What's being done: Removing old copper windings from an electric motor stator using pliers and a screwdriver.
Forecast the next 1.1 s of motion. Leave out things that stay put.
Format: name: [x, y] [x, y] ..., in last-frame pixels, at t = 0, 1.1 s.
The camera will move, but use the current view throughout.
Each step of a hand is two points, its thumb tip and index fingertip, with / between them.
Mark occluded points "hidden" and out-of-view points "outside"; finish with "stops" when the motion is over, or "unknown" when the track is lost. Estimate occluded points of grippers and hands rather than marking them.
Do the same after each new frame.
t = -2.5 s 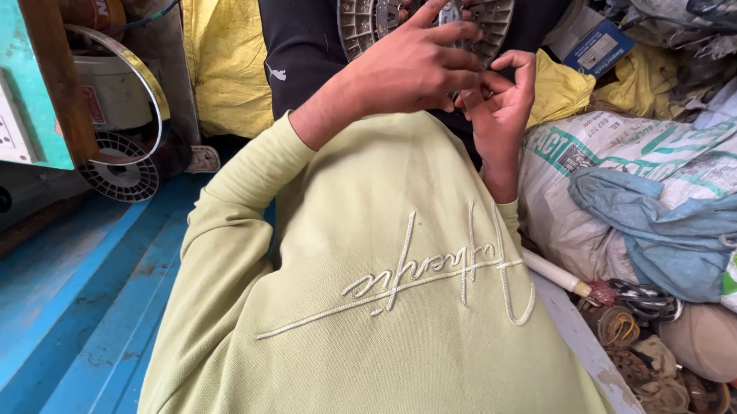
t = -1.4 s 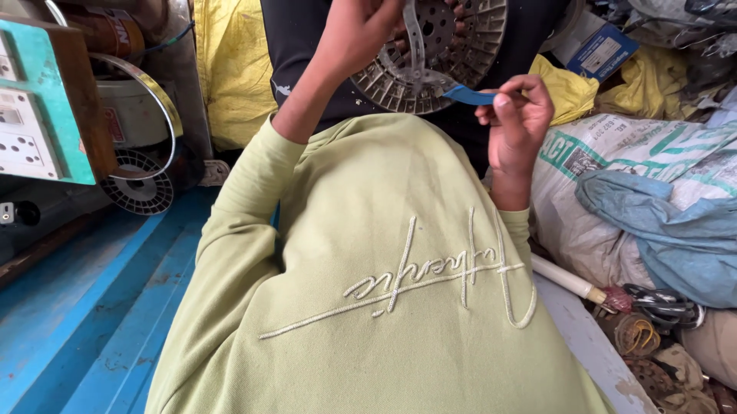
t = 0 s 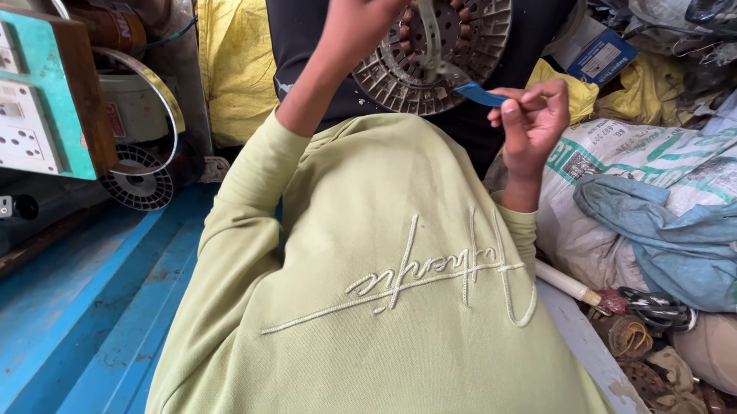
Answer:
blue-handled cutting pliers: [456, 80] [455, 49]
left hand: outside [433, 21]/outside
right hand: [510, 98]/[530, 98] [469, 98]/[476, 116]

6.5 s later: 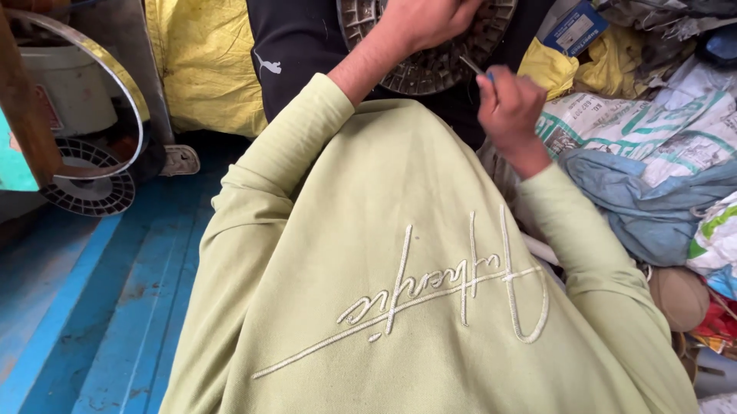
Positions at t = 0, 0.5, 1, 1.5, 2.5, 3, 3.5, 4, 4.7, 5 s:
round grey motor stator with copper windings: hidden hidden hidden [411, 20] [408, 39] [411, 41] [421, 46] [424, 10] [423, 15] [421, 28]
blue-handled cutting pliers: [479, 71] [471, 67] [476, 66] [466, 88] [459, 87] [457, 74] [464, 76] [470, 76] [467, 80] [463, 74]
right hand: [476, 72]/[488, 77] [472, 72]/[477, 76] [476, 68]/[481, 74] [467, 86]/[470, 88] [441, 93]/[450, 104] [446, 80]/[446, 79] [451, 85]/[446, 77] [459, 86]/[455, 74] [452, 94]/[450, 83] [452, 91]/[448, 83]

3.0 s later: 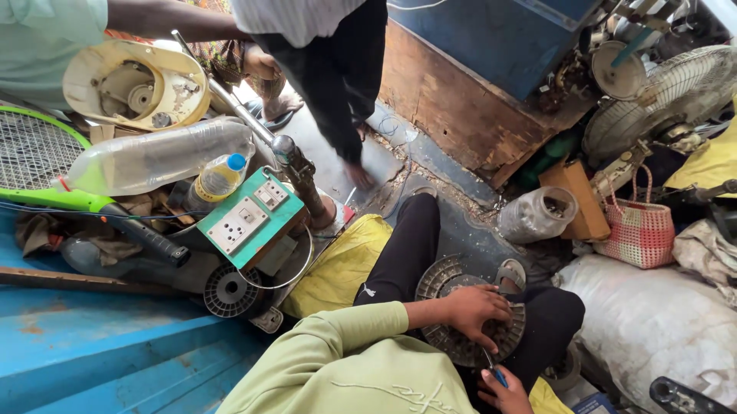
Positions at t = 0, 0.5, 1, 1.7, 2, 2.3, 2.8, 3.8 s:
round grey motor stator with copper windings: [470, 310] [475, 316] [483, 299] [482, 302] [478, 306] [481, 304] [487, 293] [488, 298]
blue-handled cutting pliers: [495, 370] [500, 374] [503, 363] [501, 365] [499, 361] [505, 356] [504, 354] [503, 362]
left hand: [491, 353]/[510, 323] [495, 355]/[511, 327] [506, 342]/[524, 314] [503, 342]/[522, 311] [502, 345]/[519, 316] [507, 338]/[523, 313] [511, 335]/[528, 307] [517, 334]/[526, 311]
right hand: [485, 368]/[485, 370] [487, 374]/[485, 368] [493, 363]/[492, 358] [486, 367]/[487, 361] [487, 367]/[486, 363] [492, 361]/[492, 349] [494, 356]/[492, 353] [495, 363]/[490, 363]

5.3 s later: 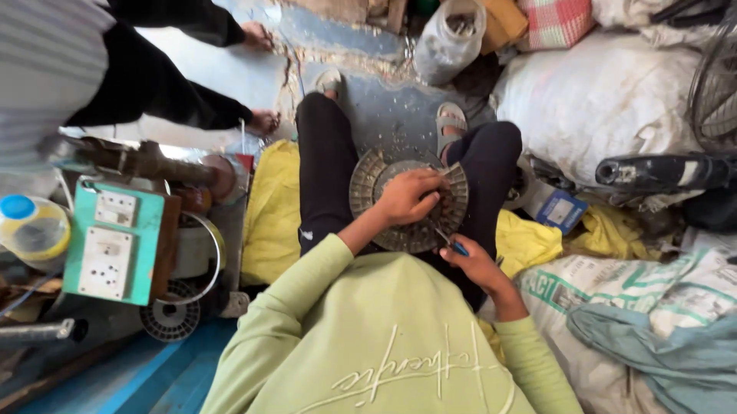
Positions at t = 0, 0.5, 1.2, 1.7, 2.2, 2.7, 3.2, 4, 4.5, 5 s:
round grey motor stator with copper windings: [409, 199] [408, 197] [409, 193] [417, 188] stops
left hand: [434, 196]/[444, 182] [434, 196]/[443, 184] [443, 189]/[448, 181] [451, 188]/[457, 181] [458, 194]/[460, 187] [454, 185]/[455, 177] [460, 194]/[459, 187] [456, 189]/[456, 181] stops
right hand: [442, 251]/[443, 247] [441, 254]/[446, 250] [437, 260]/[439, 247] [438, 265]/[437, 250] [434, 270]/[427, 258] [439, 260]/[435, 256] [436, 275]/[433, 263] [433, 246]/[446, 258] [446, 241]/[447, 254] [433, 244]/[432, 248]

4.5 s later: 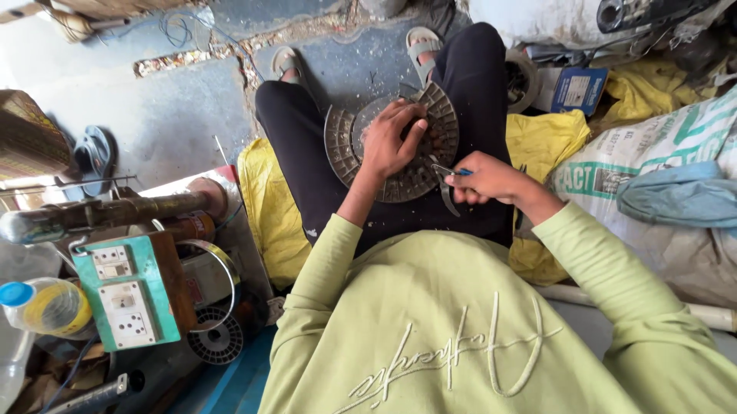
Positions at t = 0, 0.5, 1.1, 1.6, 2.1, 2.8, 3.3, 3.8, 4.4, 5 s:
blue-handled cutting pliers: [448, 176] [442, 183] [441, 183] [436, 186] [446, 179] [444, 171] [451, 174] [448, 176] [446, 178] [443, 165]
right hand: [447, 178]/[455, 190] [437, 187]/[438, 190] [431, 203]/[434, 205] [412, 191]/[439, 208] [437, 184]/[446, 193] [436, 174]/[449, 175] [449, 180]/[449, 191] [449, 176]/[440, 193] [439, 179]/[453, 206] [446, 172]/[456, 173]

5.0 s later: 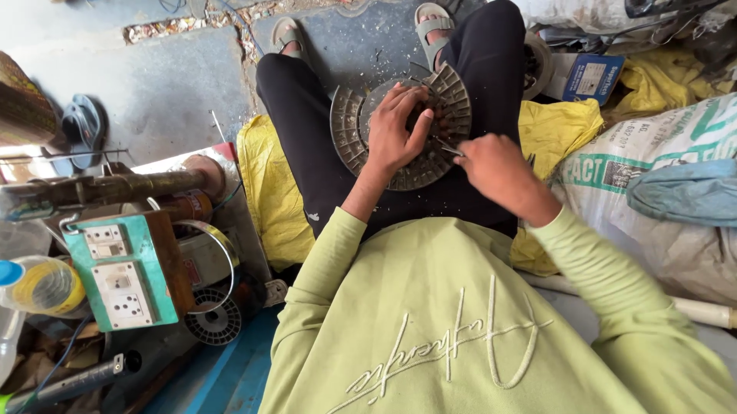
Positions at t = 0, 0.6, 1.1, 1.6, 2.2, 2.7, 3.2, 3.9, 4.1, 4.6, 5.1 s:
blue-handled cutting pliers: [450, 149] [453, 157] [443, 147] [464, 167] [478, 165] [475, 168] [473, 153] [461, 157] [474, 164] [468, 162] [454, 149]
left hand: [427, 109]/[424, 92] [423, 110]/[417, 91] [420, 97]/[414, 84] [422, 103]/[417, 90] [423, 103]/[419, 91] [421, 110]/[418, 101] [424, 112]/[418, 101] [410, 104]/[411, 99] [408, 103]/[408, 93] [414, 95]/[404, 75] [430, 101]/[431, 86]
right hand: [453, 157]/[464, 158] [447, 161]/[449, 160] [462, 172]/[448, 144] [463, 175]/[452, 148] [477, 172]/[465, 152] [474, 167]/[461, 155] [473, 155]/[459, 141] [468, 163]/[459, 149] [480, 167]/[469, 154] [468, 164]/[457, 152] [467, 155]/[449, 145]

